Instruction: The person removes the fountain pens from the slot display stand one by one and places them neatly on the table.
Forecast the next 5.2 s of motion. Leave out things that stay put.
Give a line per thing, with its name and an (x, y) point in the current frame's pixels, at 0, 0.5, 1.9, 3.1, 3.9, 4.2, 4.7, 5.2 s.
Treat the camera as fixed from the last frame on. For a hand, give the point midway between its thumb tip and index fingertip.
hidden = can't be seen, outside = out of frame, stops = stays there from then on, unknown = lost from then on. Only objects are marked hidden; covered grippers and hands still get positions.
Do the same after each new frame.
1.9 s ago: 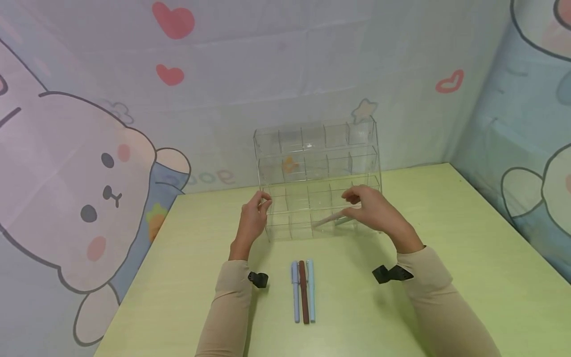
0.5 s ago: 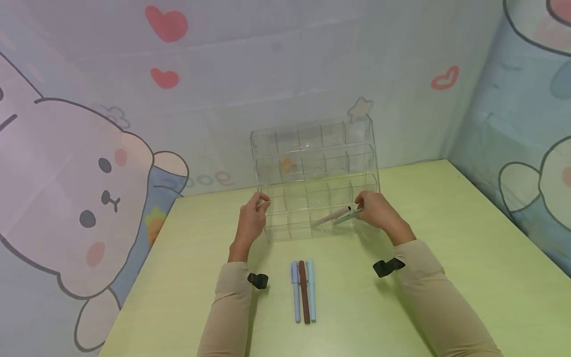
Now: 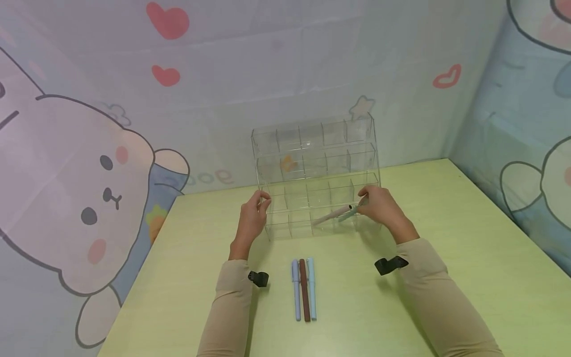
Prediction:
green fountain pen: (354, 209) (360, 191) (356, 194) (334, 237) (330, 256) (327, 262) (322, 276) (322, 288)
right hand: (351, 200) (355, 184) (349, 174) (322, 212) (319, 229) (318, 235) (315, 248) (319, 260)

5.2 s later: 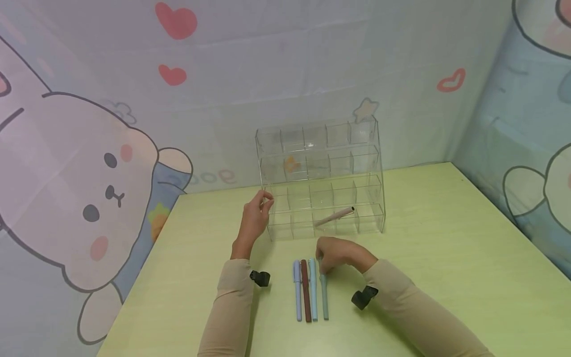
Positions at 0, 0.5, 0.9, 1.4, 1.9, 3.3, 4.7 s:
pinkish beige fountain pen: (335, 216) (335, 216) (335, 216) (335, 216) (335, 216) (335, 210) (341, 189)
right hand: (320, 261) (318, 262) (315, 256) (321, 221) (333, 208) (333, 198) (343, 172)

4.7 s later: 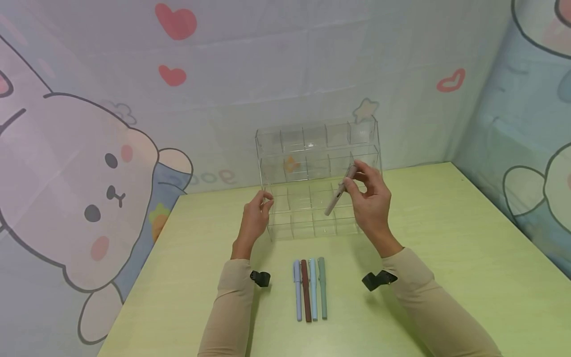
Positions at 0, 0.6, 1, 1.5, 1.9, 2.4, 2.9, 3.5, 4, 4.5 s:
pinkish beige fountain pen: (341, 189) (335, 199) (337, 205) (339, 235) (336, 251) (339, 269) (336, 284) (343, 285) (336, 286) (332, 288)
right hand: (343, 172) (337, 178) (336, 182) (329, 206) (327, 220) (325, 238) (330, 250) (332, 247) (330, 250) (329, 254)

